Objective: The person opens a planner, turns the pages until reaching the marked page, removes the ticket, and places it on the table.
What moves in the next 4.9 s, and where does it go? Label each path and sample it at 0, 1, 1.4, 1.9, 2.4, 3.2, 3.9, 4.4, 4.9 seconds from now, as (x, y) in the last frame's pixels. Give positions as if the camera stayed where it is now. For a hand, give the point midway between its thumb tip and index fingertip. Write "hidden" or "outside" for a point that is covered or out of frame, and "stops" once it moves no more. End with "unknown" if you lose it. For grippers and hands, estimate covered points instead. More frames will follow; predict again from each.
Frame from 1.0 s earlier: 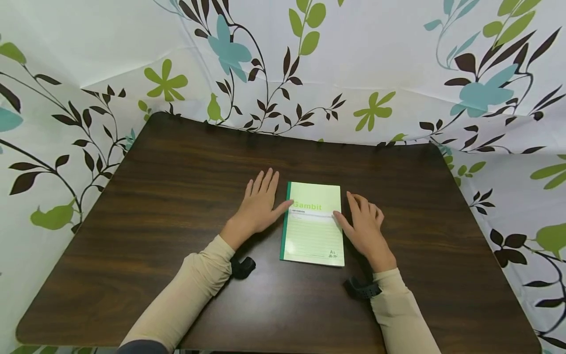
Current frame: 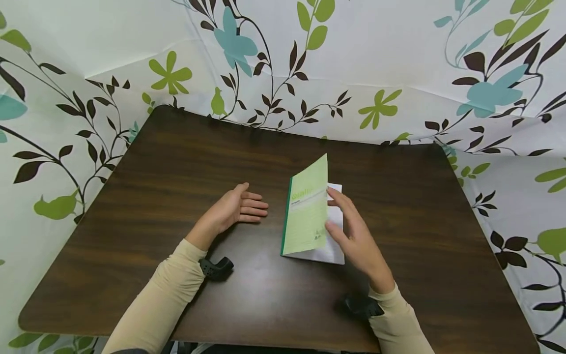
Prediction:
green notebook planner: (310, 216) (286, 215) stops
left hand: (252, 191) (229, 191) (227, 195) (230, 200) stops
right hand: (324, 207) (253, 237) (251, 246) (314, 204) (328, 204) (332, 194) (301, 222) (286, 225) (267, 235)

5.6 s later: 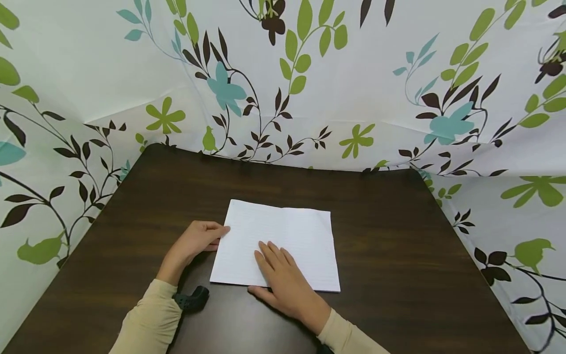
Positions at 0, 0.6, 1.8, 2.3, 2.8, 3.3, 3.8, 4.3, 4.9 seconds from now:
right hand: (248, 271) (318, 228) (325, 225) (322, 222) (308, 231) (290, 251) (275, 252) (262, 262) (255, 263)

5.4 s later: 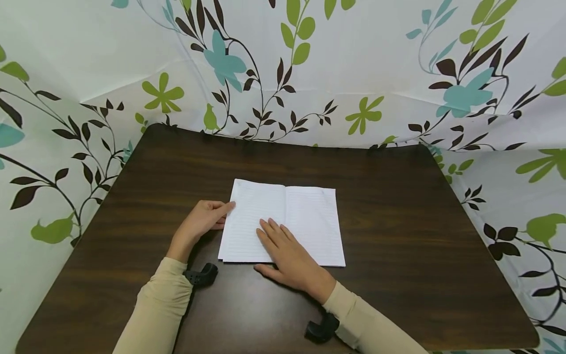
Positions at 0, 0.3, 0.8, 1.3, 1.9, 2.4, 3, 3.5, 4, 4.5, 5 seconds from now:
right hand: (252, 252) (260, 241) (324, 209) (325, 205) (326, 206) (308, 217) (285, 233) (264, 250) (306, 214) (321, 217) (328, 213)

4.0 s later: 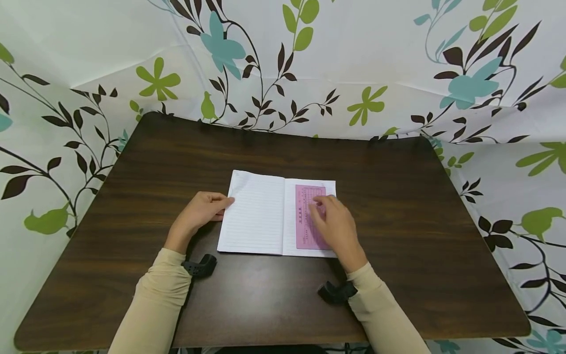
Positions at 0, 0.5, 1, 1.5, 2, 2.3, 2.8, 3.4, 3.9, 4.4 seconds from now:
green notebook planner: (283, 214) (283, 214) (283, 215) (283, 216) (283, 215) (282, 215) (283, 215) (285, 214) (316, 217) (323, 215)
pink paper ticket: (310, 217) (314, 216) (318, 216) (363, 212) (373, 222) (369, 223) (377, 221) stops
left hand: (229, 203) (229, 203) (229, 203) (230, 203) (229, 203) (229, 203) (229, 202) (235, 195) (299, 185) (337, 199)
right hand: (306, 207) (321, 210) (328, 206) (374, 201) (386, 206) (368, 199) (333, 203) (336, 200) (335, 200) (341, 198)

